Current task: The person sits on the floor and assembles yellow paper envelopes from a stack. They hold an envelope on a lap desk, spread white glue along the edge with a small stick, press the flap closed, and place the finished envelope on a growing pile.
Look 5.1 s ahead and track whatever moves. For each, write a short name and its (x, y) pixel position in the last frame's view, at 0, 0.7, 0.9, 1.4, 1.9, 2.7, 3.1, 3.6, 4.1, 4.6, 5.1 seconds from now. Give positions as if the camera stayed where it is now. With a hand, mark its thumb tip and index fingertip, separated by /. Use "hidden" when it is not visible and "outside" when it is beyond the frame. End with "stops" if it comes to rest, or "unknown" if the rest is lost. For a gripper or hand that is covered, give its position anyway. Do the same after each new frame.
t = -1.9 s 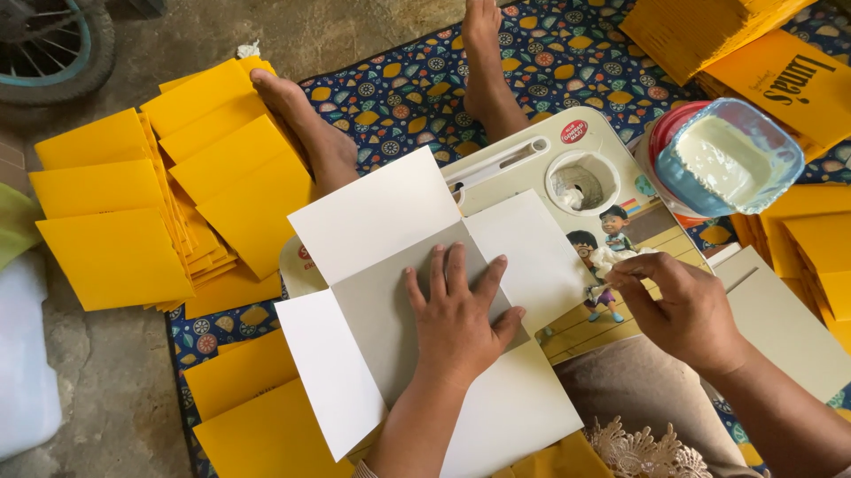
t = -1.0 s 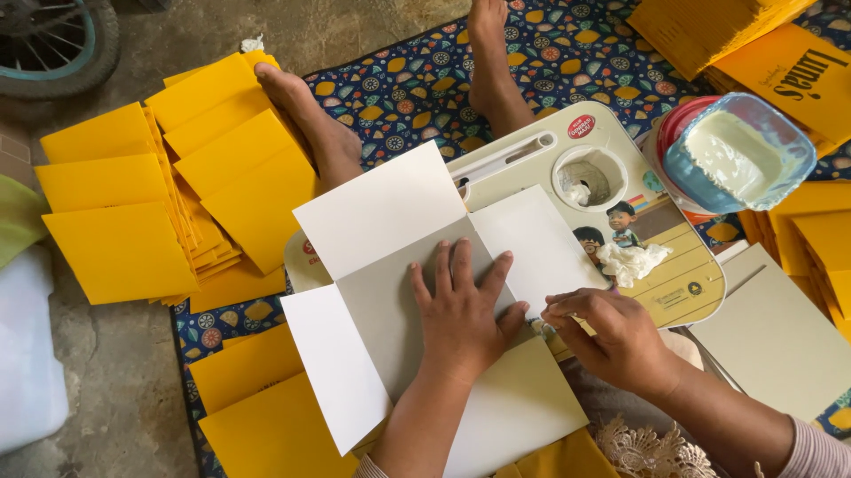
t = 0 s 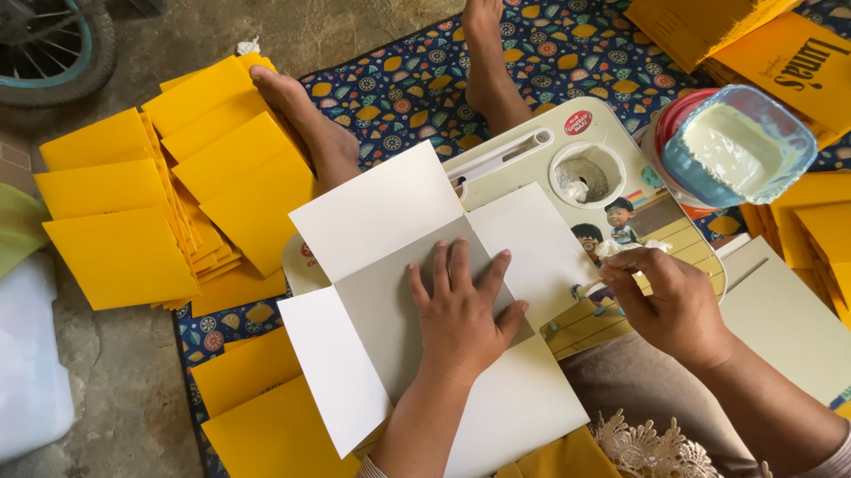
thin wooden glue stick: (602, 280) (599, 282) (588, 288) (568, 306) (566, 305) (567, 305) (600, 282) (608, 276) (575, 205) (561, 194) (672, 261)
right hand: (611, 276)/(620, 266) (606, 278)/(616, 270) (593, 285)/(600, 274) (570, 297)/(568, 287) (572, 294)/(569, 282) (580, 307)/(591, 300) (617, 278)/(623, 272) (625, 271)/(632, 265) (573, 190)/(577, 185) (561, 193)/(555, 188) (674, 271)/(687, 268)

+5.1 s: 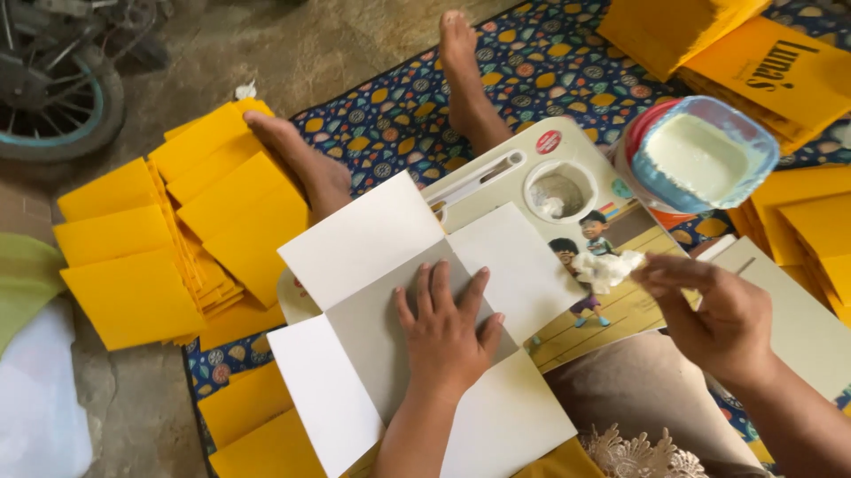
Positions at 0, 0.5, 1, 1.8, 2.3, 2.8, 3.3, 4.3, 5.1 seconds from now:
thin wooden glue stick: (644, 271) (686, 211) (685, 210) (698, 219) (696, 227) stops
left hand: (497, 316)/(482, 269) (494, 315)/(480, 270) (492, 315)/(478, 270) (494, 312)/(479, 268) (484, 314)/(462, 267) (485, 314)/(463, 284) (481, 315)/(460, 287) (485, 314)/(457, 284) (388, 290)/(380, 257)
right hand: (649, 279)/(659, 276) (668, 249)/(675, 228) (671, 242)/(673, 231) (699, 240)/(721, 225) (516, 325)/(511, 302) (529, 273)/(537, 237) (535, 249)/(537, 223) (554, 227)/(537, 228) (442, 308)/(424, 251)

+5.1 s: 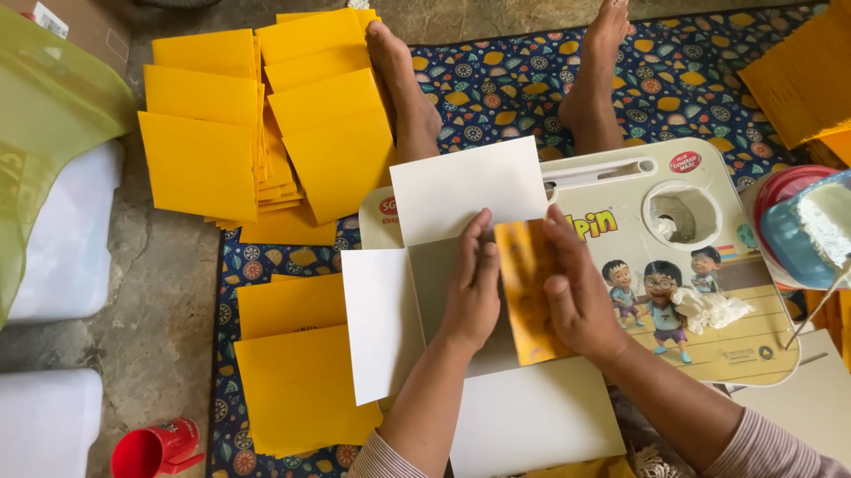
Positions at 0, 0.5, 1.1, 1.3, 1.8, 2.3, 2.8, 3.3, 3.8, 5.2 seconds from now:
unfolded white and yellow paper envelope with grey card center: (495, 300) (490, 301) (503, 298) (500, 295) (508, 292) (505, 290) (498, 289) (501, 293) (522, 316) (509, 311)
thin wooden glue stick: (819, 305) (819, 305) (819, 305) (819, 305) (819, 305) (819, 305) (819, 305) (819, 305) (819, 305) outside
left hand: (491, 248)/(487, 213) (448, 243)/(455, 205) (545, 276)/(529, 233) (547, 275)/(541, 238) (549, 268)/(555, 225) (574, 263)/(559, 218) (548, 291)/(539, 252) (577, 331)/(548, 260) (587, 345)/(564, 299) (575, 337)/(549, 290)
right hand: (558, 285)/(545, 222) (487, 354)/(483, 243) (662, 258)/(603, 187) (700, 232)/(623, 180) (706, 225)/(612, 186) (693, 224)/(604, 194) (691, 219)/(604, 193) (691, 317)/(694, 301) (813, 332)/(829, 296) outside

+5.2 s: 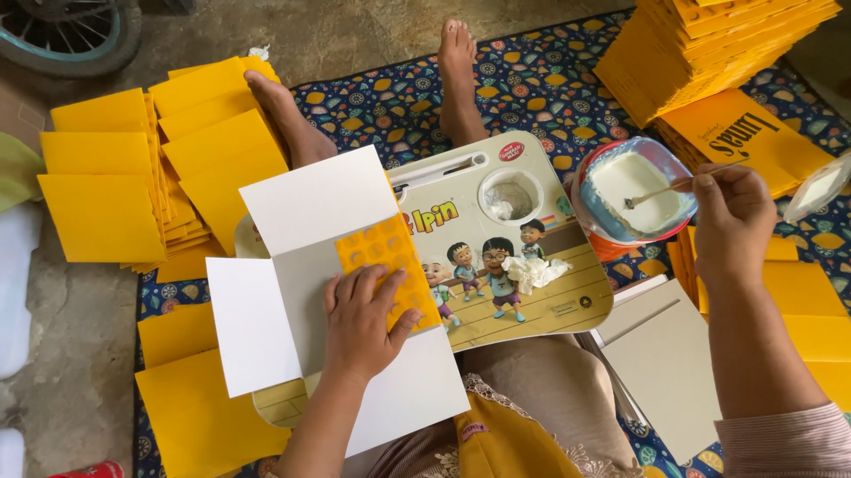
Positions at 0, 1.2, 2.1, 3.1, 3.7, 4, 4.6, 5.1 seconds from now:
unfolded white and yellow paper envelope with grey card center: (358, 295) (302, 303) (279, 304) (272, 315) (287, 310) stops
thin wooden glue stick: (685, 182) (284, 234) (228, 256) (215, 352) (212, 334) (204, 268) (226, 378) (273, 237)
left hand: (417, 309)/(398, 272) (312, 373)/(283, 332) (294, 380)/(276, 335) (290, 375)/(257, 339) (304, 374)/(276, 337) (299, 374)/(275, 338) (294, 372)/(264, 340) (299, 371)/(275, 337)
right hand: (701, 178)/(708, 173) (294, 232)/(287, 223) (230, 255)/(224, 248) (223, 349)/(211, 346) (222, 322)/(211, 323) (210, 268)/(198, 263) (231, 381)/(217, 379) (277, 233)/(273, 229)

